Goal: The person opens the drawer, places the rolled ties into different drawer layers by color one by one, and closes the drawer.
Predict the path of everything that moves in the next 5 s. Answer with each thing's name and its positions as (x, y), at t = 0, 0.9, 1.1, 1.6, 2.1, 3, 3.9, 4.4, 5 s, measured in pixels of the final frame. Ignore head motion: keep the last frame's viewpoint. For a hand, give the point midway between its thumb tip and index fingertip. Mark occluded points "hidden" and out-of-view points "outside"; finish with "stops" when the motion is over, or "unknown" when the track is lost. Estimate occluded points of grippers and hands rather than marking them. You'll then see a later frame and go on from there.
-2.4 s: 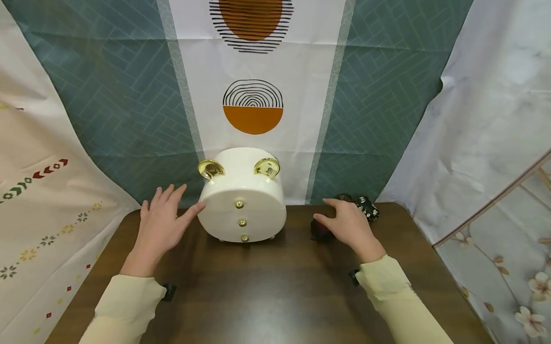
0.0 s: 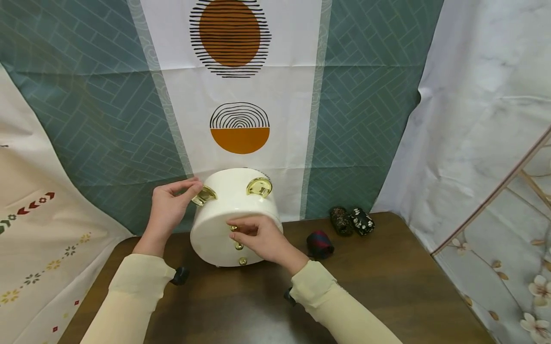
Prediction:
white arched drawer with gold knob: (233, 226) (240, 227) (240, 226) (241, 226) (241, 226) (242, 232) (244, 239) (244, 242) (245, 244)
right hand: (226, 230) (236, 229) (235, 229) (236, 229) (235, 230) (236, 241) (239, 254) (240, 260) (242, 266)

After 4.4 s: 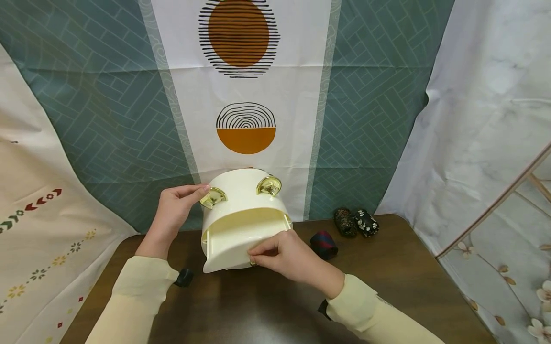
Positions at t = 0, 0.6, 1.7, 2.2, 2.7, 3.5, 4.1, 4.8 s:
rolled red and navy striped tie: (324, 245) (324, 245) (324, 245) (324, 245) (324, 245) (320, 247) (320, 248) (316, 223)
right hand: (247, 260) (248, 266) (287, 212) (315, 219) (320, 239) (319, 246) (317, 252) (314, 226)

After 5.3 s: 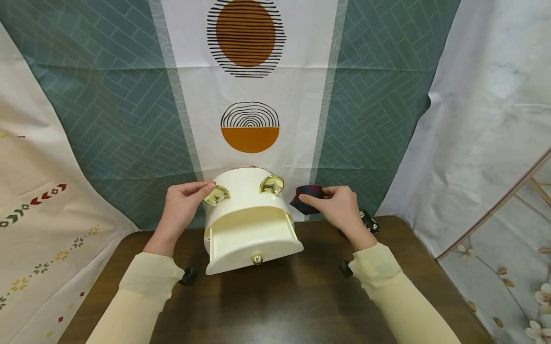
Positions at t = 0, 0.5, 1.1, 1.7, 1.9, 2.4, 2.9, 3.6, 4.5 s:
rolled red and navy striped tie: (308, 199) (285, 198) (264, 211) (256, 220) (256, 222) (254, 224) (254, 224) (252, 224) (248, 227)
right hand: (307, 196) (281, 198) (258, 213) (253, 223) (252, 225) (252, 227) (256, 229) (253, 227) (258, 229)

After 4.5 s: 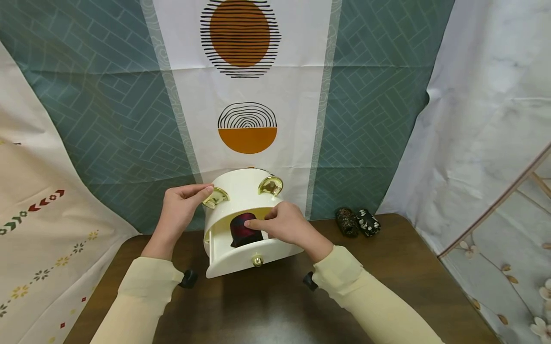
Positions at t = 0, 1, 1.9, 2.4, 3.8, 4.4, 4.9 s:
white arched drawer with gold knob: (253, 245) (253, 245) (251, 244) (252, 244) (249, 237) (248, 231) (248, 227)
right hand: (256, 231) (260, 222) (253, 258) (252, 260) (245, 249) (246, 240) (245, 235)

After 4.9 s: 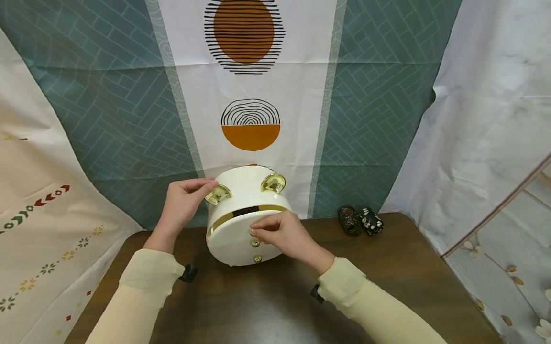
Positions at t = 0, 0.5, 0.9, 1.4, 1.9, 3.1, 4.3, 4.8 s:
right hand: (249, 233) (248, 230) (247, 227) (246, 226) (247, 225) (253, 241) (248, 245) (248, 245)

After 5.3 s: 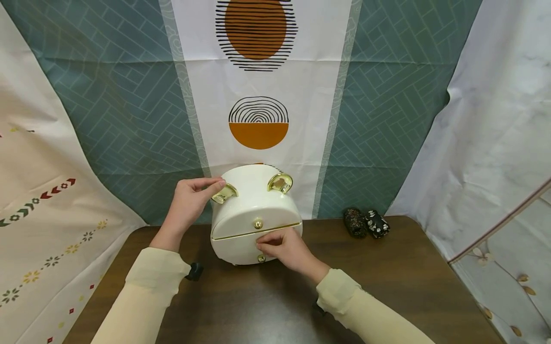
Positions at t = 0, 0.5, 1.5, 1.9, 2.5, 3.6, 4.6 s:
white rectangular drawer with gold knob: (258, 243) (259, 244) (260, 250) (261, 252) (262, 255) stops
right hand: (254, 247) (254, 251) (257, 261) (259, 266) (260, 271) (303, 221) (352, 208)

